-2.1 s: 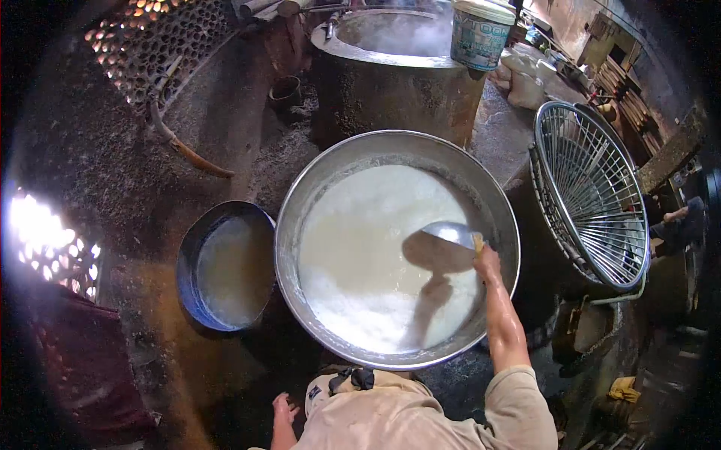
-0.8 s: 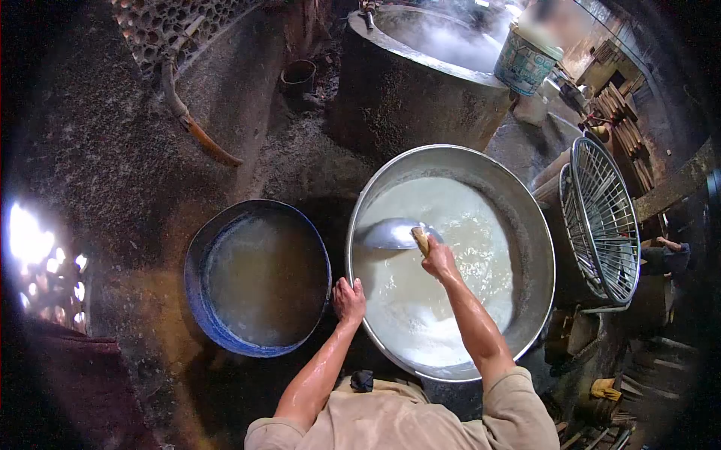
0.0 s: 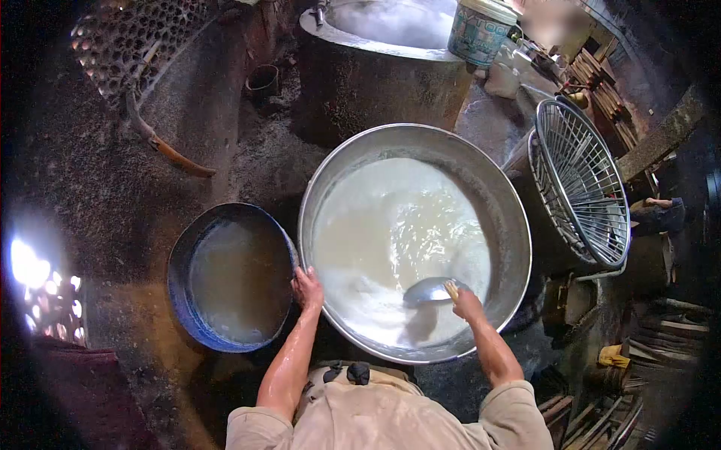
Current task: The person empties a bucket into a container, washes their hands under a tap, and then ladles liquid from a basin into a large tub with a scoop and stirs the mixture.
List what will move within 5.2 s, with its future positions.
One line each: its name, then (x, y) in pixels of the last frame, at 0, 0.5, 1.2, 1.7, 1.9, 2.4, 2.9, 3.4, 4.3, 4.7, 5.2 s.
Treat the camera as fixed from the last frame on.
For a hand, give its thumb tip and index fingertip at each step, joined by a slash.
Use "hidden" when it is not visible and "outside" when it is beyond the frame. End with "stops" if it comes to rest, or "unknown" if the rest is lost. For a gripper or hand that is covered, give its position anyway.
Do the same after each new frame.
metal scoop with wooden handle: (433, 291) (485, 232) (418, 274) (371, 279) (352, 223) (385, 267) (454, 297) (475, 231) (379, 296) (353, 226) (406, 286)
right hand: (458, 304)/(460, 294) (520, 258)/(520, 239) (448, 297)/(446, 281) (429, 305)/(423, 283) (401, 246)/(398, 224) (415, 277)/(416, 267) (485, 310)/(484, 297) (505, 255)/(507, 238) (422, 327)/(423, 302) (393, 246)/(390, 229) (434, 298)/(435, 289)

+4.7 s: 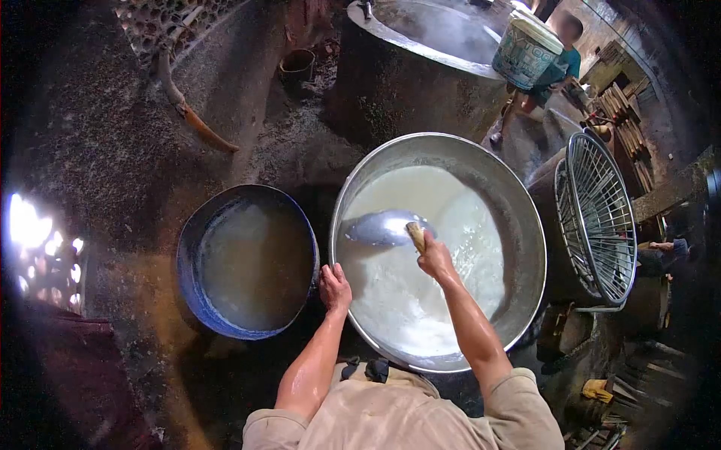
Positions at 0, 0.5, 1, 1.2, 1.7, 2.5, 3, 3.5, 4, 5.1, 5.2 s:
metal scoop with wooden handle: (389, 229) (426, 295) (490, 308) (509, 262) (454, 283) (395, 232) (413, 278) (470, 312) (486, 250) (399, 260) (392, 231)
right hand: (426, 256)/(425, 238) (452, 310)/(453, 301) (527, 327)/(524, 308) (539, 296)/(541, 275) (478, 307)/(479, 292) (440, 265)/(440, 238) (439, 296)/(441, 282) (502, 331)/(501, 312) (508, 277)/(510, 263) (456, 290)/(451, 261) (438, 262)/(434, 237)

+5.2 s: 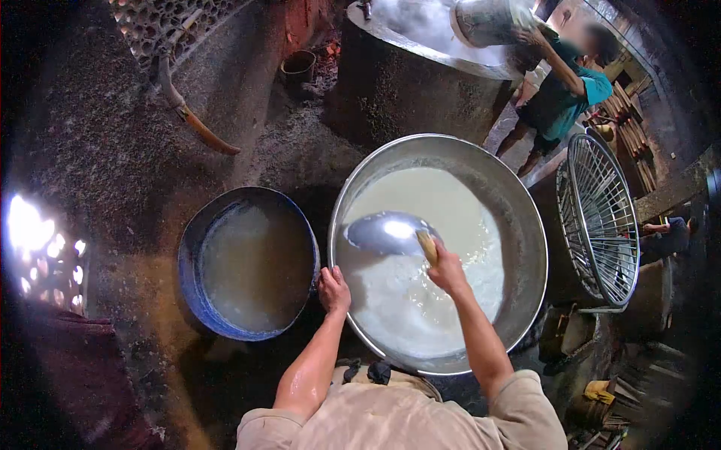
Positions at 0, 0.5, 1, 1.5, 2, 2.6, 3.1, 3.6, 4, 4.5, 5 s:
metal scoop with wooden handle: (391, 234) (414, 283) (472, 318) (492, 258) (431, 294) (398, 264) (408, 276) (469, 315) (506, 265) (448, 288) (403, 308)
right hand: (437, 265)/(433, 239) (441, 300)/(442, 288) (504, 337)/(503, 317) (516, 286)/(519, 271) (454, 323)/(459, 306) (453, 296)/(448, 269) (435, 295)/(439, 280) (495, 332)/(496, 318) (536, 299)/(540, 275) (471, 314)/(474, 295) (441, 341)/(444, 316)

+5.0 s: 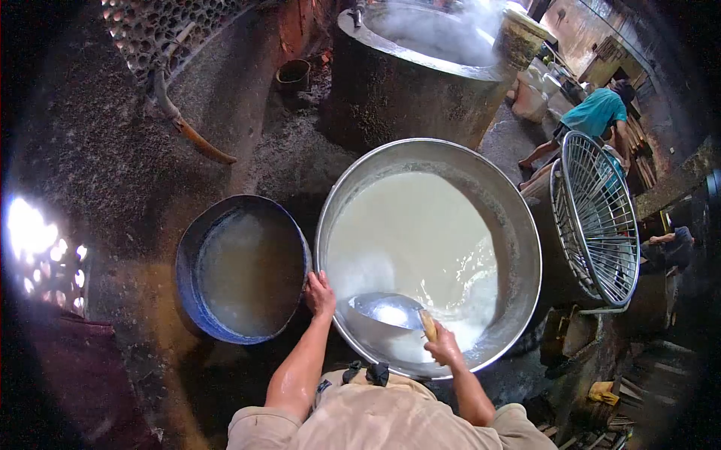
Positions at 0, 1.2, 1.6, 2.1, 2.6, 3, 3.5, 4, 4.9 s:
metal scoop with wooden handle: (390, 312) (453, 318) (493, 298) (451, 286) (402, 321) (393, 328) (254, 241) (262, 247) (224, 274)
left hand: (322, 272)/(317, 277) (321, 271)/(314, 275) (320, 271)/(314, 275) (321, 270)/(316, 276) (322, 271)/(317, 276) (301, 288)/(304, 283) (229, 378)/(232, 375) (237, 424)/(242, 426) (234, 409)/(238, 409)
right hand: (428, 344)/(432, 319) (475, 335)/(479, 322) (529, 323)/(526, 302) (478, 310)/(477, 292) (434, 348)/(435, 329) (443, 371)/(443, 345) (286, 294)/(289, 288) (285, 259)/(292, 268) (251, 312)/(255, 312)

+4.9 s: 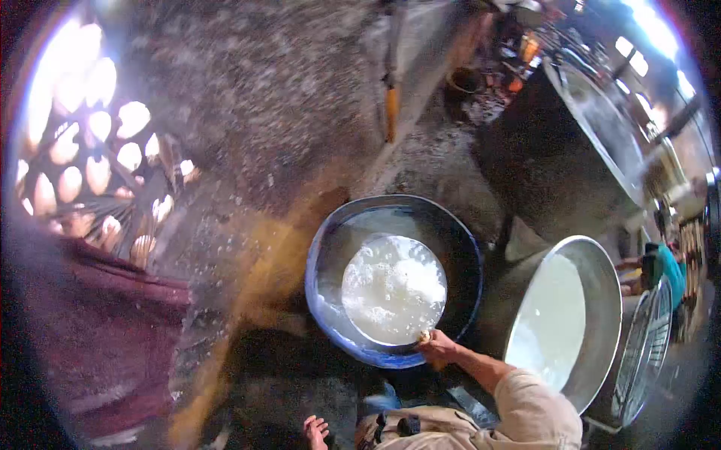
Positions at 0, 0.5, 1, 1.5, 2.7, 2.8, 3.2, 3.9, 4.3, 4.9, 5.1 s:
metal scoop with wooden handle: (394, 289) (547, 331) (550, 357) (535, 353) (379, 291) (378, 289) (429, 294) (563, 348) (545, 359) (548, 328) (504, 284)
left hand: (313, 418)/(314, 417) (364, 383)/(362, 379) (389, 383)/(385, 378) (402, 381)/(398, 375) (285, 421)/(286, 420) (286, 422)/(287, 421) (313, 406)/(313, 402) (390, 384)/(386, 381) (392, 379)/(388, 374) (358, 388)/(354, 386) (330, 400)/(327, 394)
right hand: (417, 345)/(419, 345) (554, 385)/(556, 384) (536, 396)/(538, 397) (504, 374)/(503, 377) (389, 335)/(391, 338) (387, 337)/(388, 338) (441, 359)/(446, 357) (545, 395)/(545, 396) (517, 388)/(518, 388) (522, 377)/(521, 381) (491, 354)/(495, 359)

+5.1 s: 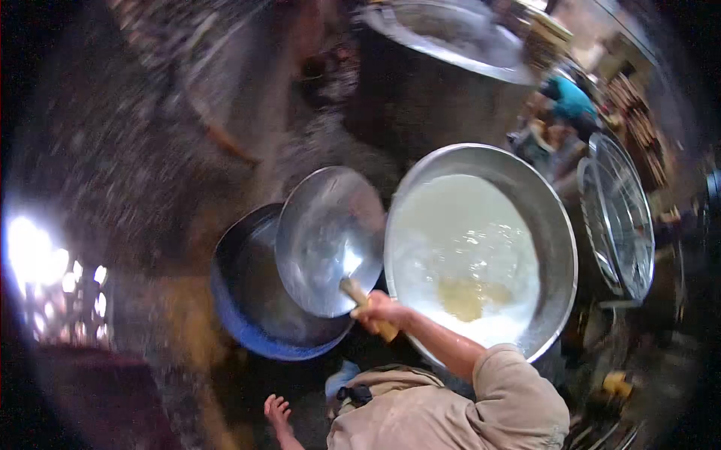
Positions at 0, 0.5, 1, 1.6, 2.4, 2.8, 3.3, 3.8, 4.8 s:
metal scoop with wooden handle: (331, 242) (306, 270) (288, 291) (369, 272) (482, 278) (490, 283) (537, 243) (436, 232) (511, 319)
left hand: (273, 400)/(273, 396) outside outside (286, 403)/(289, 400) (325, 348)/(323, 343) (352, 323)/(350, 319) (401, 309)/(388, 305) (404, 311)/(392, 310) (402, 310)/(394, 308)
right hand: (356, 312)/(365, 315) (333, 293)/(335, 290) (312, 330)/(317, 331) (426, 327)/(430, 323) (479, 326)/(481, 326) (493, 327)/(494, 326) (557, 282)/(563, 275) (464, 255)/(458, 242) (537, 331)/(536, 324)

